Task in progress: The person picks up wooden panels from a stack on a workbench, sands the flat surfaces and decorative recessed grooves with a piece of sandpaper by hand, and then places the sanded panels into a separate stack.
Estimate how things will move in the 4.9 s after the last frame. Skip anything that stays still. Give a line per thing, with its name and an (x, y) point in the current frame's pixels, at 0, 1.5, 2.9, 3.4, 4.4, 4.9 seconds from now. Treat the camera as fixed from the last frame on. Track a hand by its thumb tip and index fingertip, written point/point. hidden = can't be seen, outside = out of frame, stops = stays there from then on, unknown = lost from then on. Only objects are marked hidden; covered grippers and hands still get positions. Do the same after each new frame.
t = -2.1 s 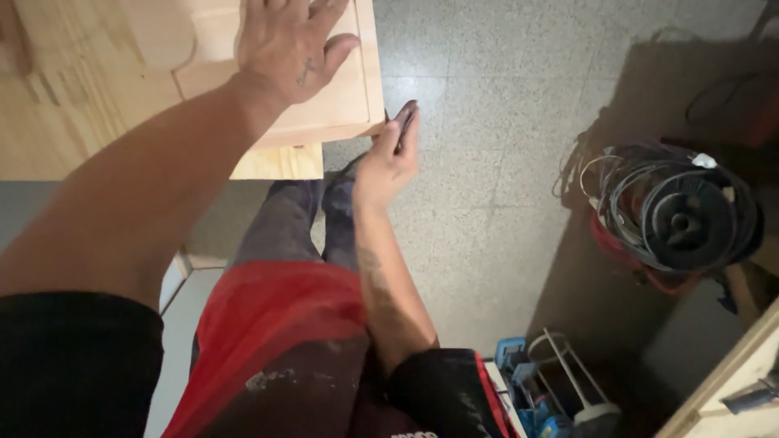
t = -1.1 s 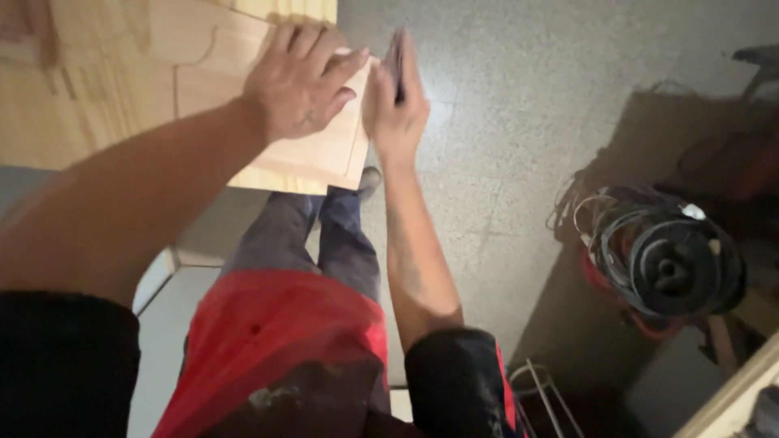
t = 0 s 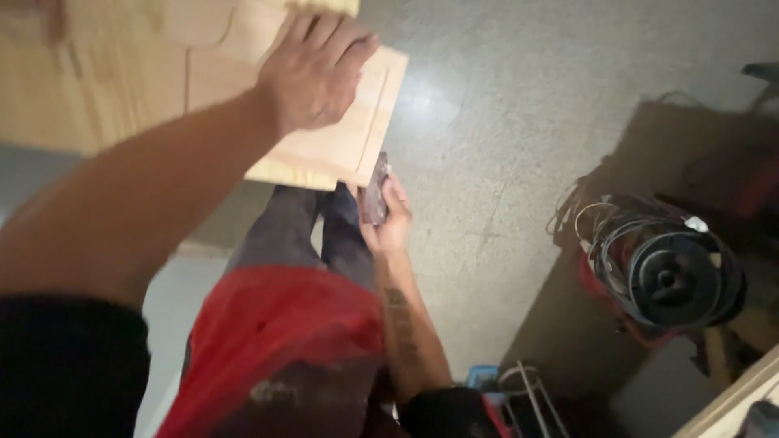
grooved wooden panel: (292, 101) (312, 101) (310, 91) (311, 81) (315, 81) (281, 87)
folded dark sandpaper: (376, 191) (380, 262) (391, 90) (380, 36) (406, 167) (416, 212)
left hand: (349, 70)/(369, 39) (357, 145)/(399, 121) (354, 62)/outside (341, 46)/outside (347, 59)/outside (359, 114)/(392, 83)
right hand: (384, 174)/(374, 159) (364, 258)/(363, 246) (384, 91)/(399, 63) (366, 44)/outside (341, 237)/(356, 205) (405, 216)/(419, 191)

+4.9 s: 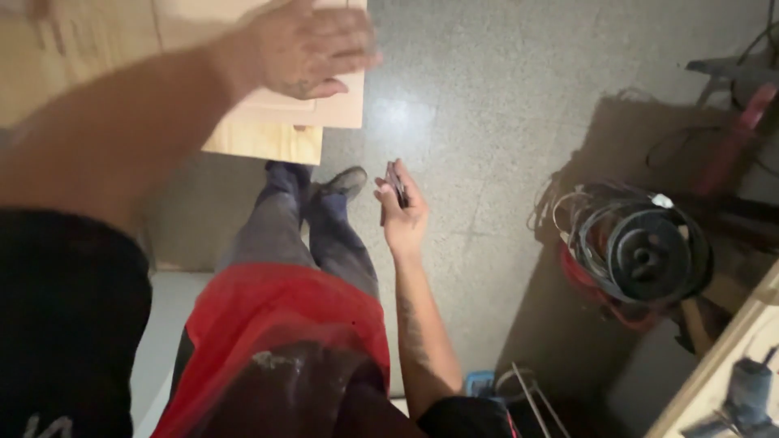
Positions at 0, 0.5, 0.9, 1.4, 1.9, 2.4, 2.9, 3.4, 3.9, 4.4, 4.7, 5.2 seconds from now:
grooved wooden panel: (262, 55) (269, 63) (274, 70) (285, 72) (277, 68) (273, 81) (277, 76) (274, 74) (277, 83) (288, 92) (320, 90) (316, 92)
folded dark sandpaper: (396, 184) (373, 142) (389, 112) (386, 133) (372, 48) (375, 8) outside (377, 162) (378, 44) (386, 61) (377, 192) (364, 185)
right hand: (385, 186)/(398, 164) (388, 134)/(397, 119) (390, 116)/(393, 95) (387, 108)/(374, 96) (368, 62)/(373, 31) (366, 9)/outside outside (388, 132)/(374, 119) (372, 26)/outside (379, 67)/(382, 83) (381, 178)/(372, 166) (372, 146)/(361, 132)

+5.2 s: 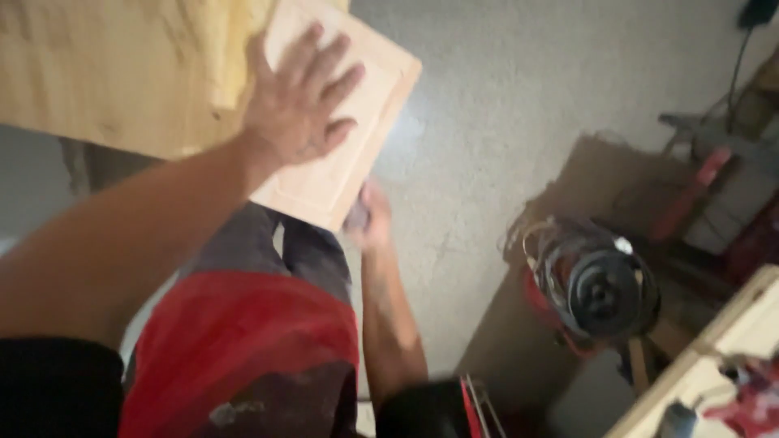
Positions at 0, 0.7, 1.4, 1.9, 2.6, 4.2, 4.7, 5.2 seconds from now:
grooved wooden panel: (323, 116) (331, 117) (323, 115) (291, 113) (120, 103) (542, 86) outside outside
folded dark sandpaper: (357, 213) (432, 58) (375, 192) (347, 201) (270, 145) (262, 125) stops
left hand: (356, 122)/(362, 61) (363, 130)/(373, 73) (307, 237)/(310, 201) (219, 164)/(227, 170) outside (554, 114)/(517, 67) unknown
right hand: (371, 176)/(361, 159) (414, 74)/(441, 45) (375, 198)/(379, 173) (313, 200)/(317, 178) (14, 196)/(57, 60) (598, 148)/(587, 111) outside outside

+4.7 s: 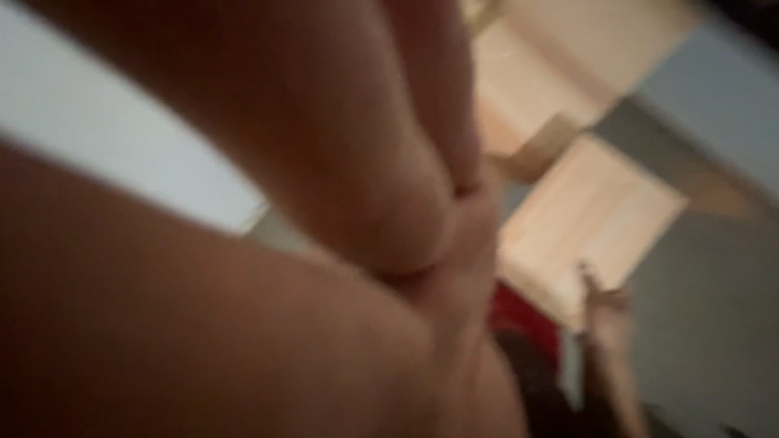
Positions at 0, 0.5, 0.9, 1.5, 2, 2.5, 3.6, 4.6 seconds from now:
grooved wooden panel: (590, 231) (416, 180) (359, 187) (343, 122) (354, 119) (352, 124) (431, 37) (419, 17)
stack of wooden panels: (517, 103) (517, 103) (517, 103) (517, 103) (359, 99) (342, 109) (415, 34) (409, 14)
right hand: (574, 289)/(578, 279) (440, 189)/(437, 183) (397, 168)/(391, 169) (413, 156)/(411, 158) (394, 119)/(391, 144) (386, 120)/(372, 131) (462, 49)/(448, 56) (461, 11)/(442, 24)

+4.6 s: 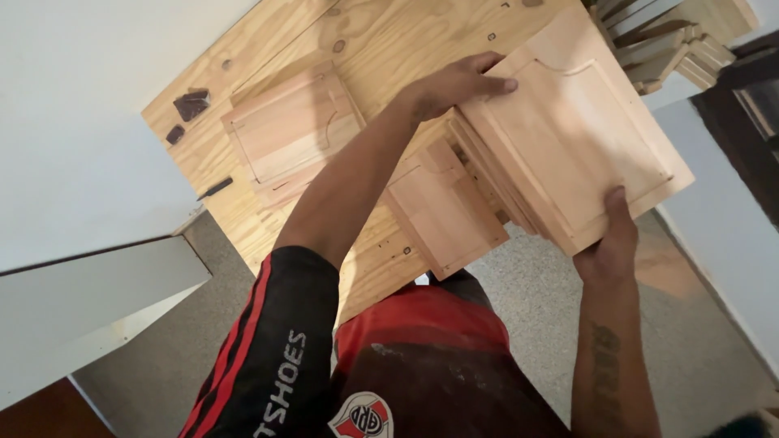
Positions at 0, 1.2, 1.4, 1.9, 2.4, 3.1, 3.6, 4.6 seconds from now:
grooved wooden panel: (578, 131) (597, 129) stops
stack of wooden panels: (548, 156) (585, 143) stops
grooved wooden panel: (447, 209) (364, 225) (340, 204) outside outside (265, 2) stops
grooved wooden panel: (295, 125) (295, 125) (295, 125) (295, 125) (295, 125) (295, 125) (313, 123) (319, 304)
left hand: (515, 81)/(518, 66) (273, 232)/(292, 227) (247, 235)/(250, 228) outside outside (257, 169)/(245, 148) (271, 169)/(255, 162) (259, 318)/(274, 301)
right hand: (619, 189)/(600, 163) (410, 257)/(416, 232) (406, 233)/(407, 210) (429, 244)/(451, 206) (433, 248)/(456, 210) (435, 249)/(455, 215) (428, 244)/(451, 219) (300, 351)/(316, 325)

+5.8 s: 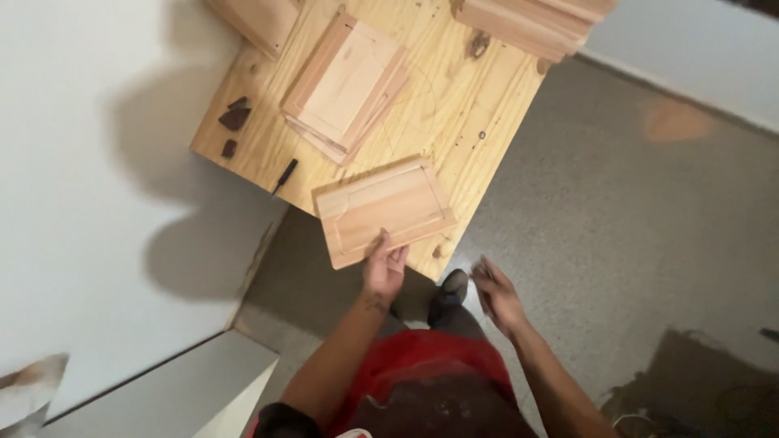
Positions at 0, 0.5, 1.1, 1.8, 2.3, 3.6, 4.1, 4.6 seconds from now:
folded dark sandpaper: (482, 282) (472, 371) (461, 337) (464, 194) (446, 168) (437, 169) (451, 221) (444, 163)
grooved wooden panel: (385, 212) (397, 215) (407, 208) (432, 196) (422, 191) (423, 189) (423, 190) (421, 197)
left hand: (385, 229)/(384, 226) (421, 245)/(442, 243) (367, 250)/(401, 236) (406, 203)/(408, 180) (394, 200)/(395, 178) (393, 195)/(393, 173) (393, 196)/(395, 175) (399, 206)/(398, 181)
right hand: (475, 274)/(481, 257) (435, 375)/(452, 351) (438, 337)/(450, 313) (442, 196)/(448, 174) (409, 180)/(412, 156) (398, 187)/(411, 155) (426, 209)/(435, 192) (411, 176)/(425, 148)

